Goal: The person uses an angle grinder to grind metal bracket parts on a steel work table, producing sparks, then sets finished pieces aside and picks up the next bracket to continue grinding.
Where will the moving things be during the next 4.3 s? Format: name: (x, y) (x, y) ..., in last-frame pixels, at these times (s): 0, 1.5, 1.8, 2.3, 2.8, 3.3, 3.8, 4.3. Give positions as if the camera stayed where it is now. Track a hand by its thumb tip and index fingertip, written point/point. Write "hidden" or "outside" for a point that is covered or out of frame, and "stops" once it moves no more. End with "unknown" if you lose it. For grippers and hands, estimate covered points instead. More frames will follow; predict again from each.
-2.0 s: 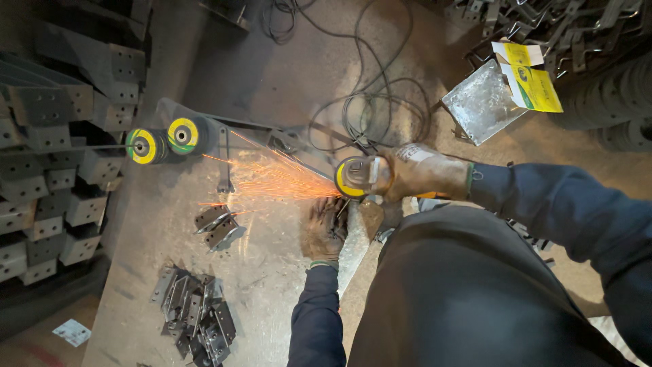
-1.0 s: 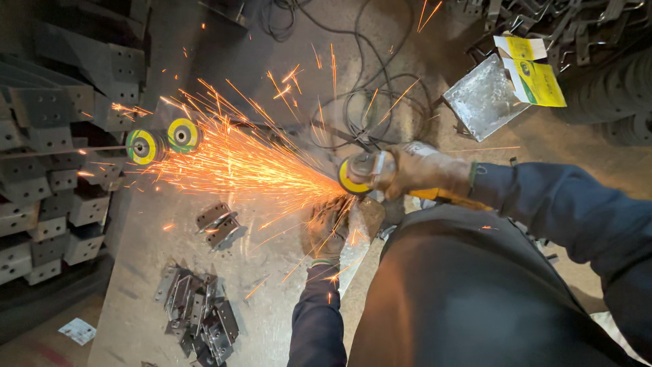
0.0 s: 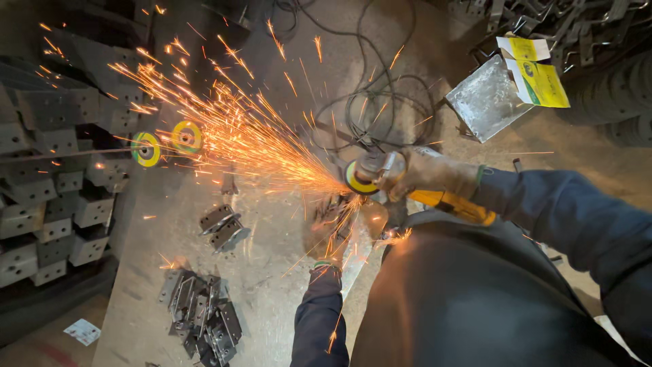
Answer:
right hand: (393, 197)/(380, 182) (397, 191)/(388, 193) (392, 195)/(383, 199) (392, 201)/(384, 185) (394, 195)/(386, 197) (392, 195)/(382, 183) (389, 193)/(381, 197) (386, 204)/(382, 154)

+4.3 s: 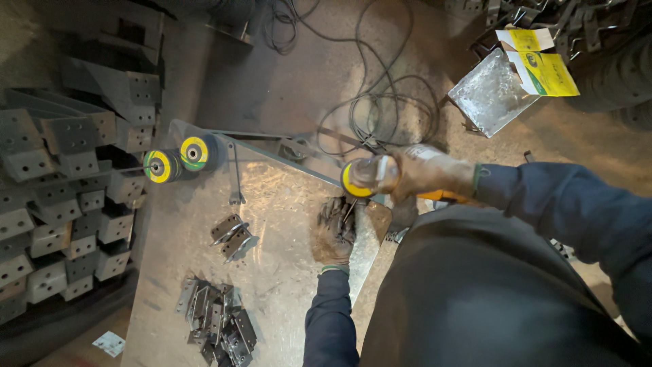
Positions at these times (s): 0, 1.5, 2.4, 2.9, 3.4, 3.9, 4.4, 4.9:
orange angle grinder with yellow disc: (401, 180) (408, 188) (411, 190) (433, 181) (446, 182) (427, 198) (423, 192) (422, 192)
dark steel angle bracket with holes: (346, 212) (345, 214) (344, 213) (346, 209) (361, 223) stops
left hand: (348, 216)/(346, 203) (350, 218)/(345, 202) (350, 216)/(341, 201) (341, 217)/(323, 199) (356, 222)/(347, 218) (355, 223)/(348, 219) stops
right hand: (391, 205)/(384, 156) (389, 200)/(379, 182) (390, 198)/(383, 189) (408, 162)/(391, 164) (427, 190)/(417, 170) (411, 206)/(407, 203) (405, 200)/(396, 207) (407, 198)/(396, 204)

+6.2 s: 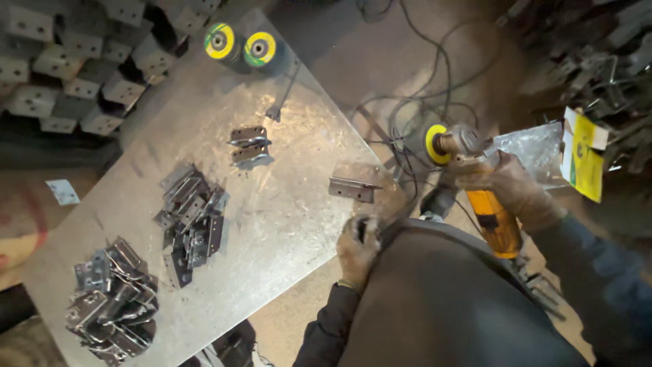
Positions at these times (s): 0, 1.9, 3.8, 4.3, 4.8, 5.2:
orange angle grinder with yellow disc: (479, 183) hidden hidden (394, 146) (434, 174) (473, 201)

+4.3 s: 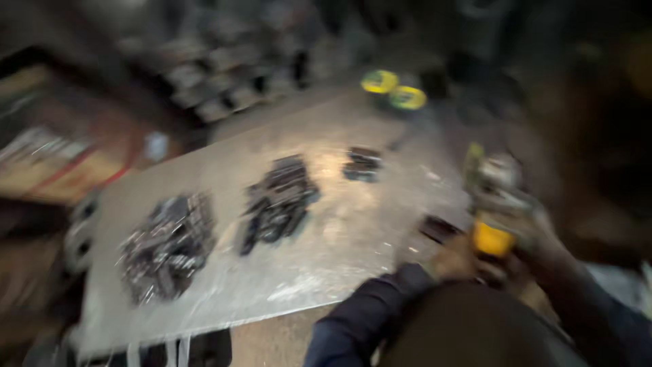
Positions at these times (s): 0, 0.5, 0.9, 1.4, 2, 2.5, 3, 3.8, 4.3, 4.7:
orange angle grinder with yellow disc: (494, 212) (525, 253) (565, 292) (573, 309) (544, 301) (537, 292) (532, 270) (537, 267) (542, 260) (538, 257)
dark steel angle bracket with holes: (439, 228) (439, 228) (441, 235) (447, 248) (457, 253) (461, 254) (458, 252) (462, 254) stops
left hand: (516, 282)/(513, 240) (497, 316)/(504, 272) (423, 231)/(439, 215) (434, 245)/(430, 235) (431, 259)/(436, 243) (437, 261)/(445, 245) (447, 260)/(448, 245) (444, 261)/(449, 246) (447, 264)/(449, 250) (448, 261)/(453, 246)
right hand: (481, 227)/(473, 208) (513, 256)/(520, 229) (540, 290)/(559, 259) (542, 304)/(562, 274) (520, 299)/(531, 278) (516, 296)/(532, 270) (515, 278)/(527, 243) (522, 285)/(534, 245) (529, 280)/(526, 249) (527, 275)/(533, 242)

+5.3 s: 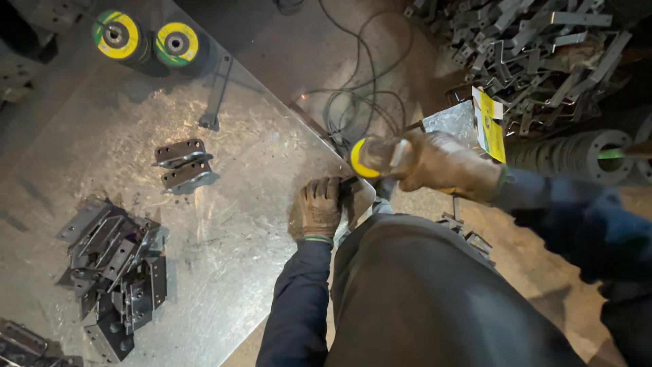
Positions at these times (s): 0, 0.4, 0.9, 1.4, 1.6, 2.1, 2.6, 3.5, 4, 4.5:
orange angle grinder with yellow disc: (410, 163) (408, 170) (403, 169) (414, 167) (403, 170) (413, 172) (411, 175) (416, 177) (409, 175) (399, 172)
right hand: (405, 190)/(403, 150) (396, 194)/(386, 155) (399, 196)/(391, 144) (398, 191)/(392, 157) (399, 194)/(396, 146) (401, 192)/(390, 162) (390, 188)/(386, 158) (397, 192)/(389, 167) (399, 192)/(397, 155) (391, 198)/(387, 141)

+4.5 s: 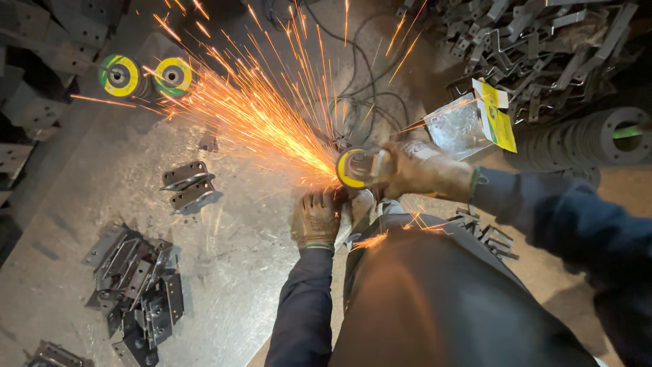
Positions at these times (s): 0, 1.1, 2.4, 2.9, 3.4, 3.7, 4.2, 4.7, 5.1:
orange angle grinder with yellow disc: (397, 174) (409, 178) (407, 187) (404, 187) (402, 188) (404, 188) (404, 189) (411, 189) (402, 187)
right hand: (391, 200)/(383, 145) (395, 197)/(385, 166) (391, 196)/(391, 173) (384, 195)/(373, 177) (385, 200)/(370, 176) (386, 196)/(375, 175) (386, 198)/(371, 173) (396, 194)/(383, 173) (383, 195)/(368, 171)

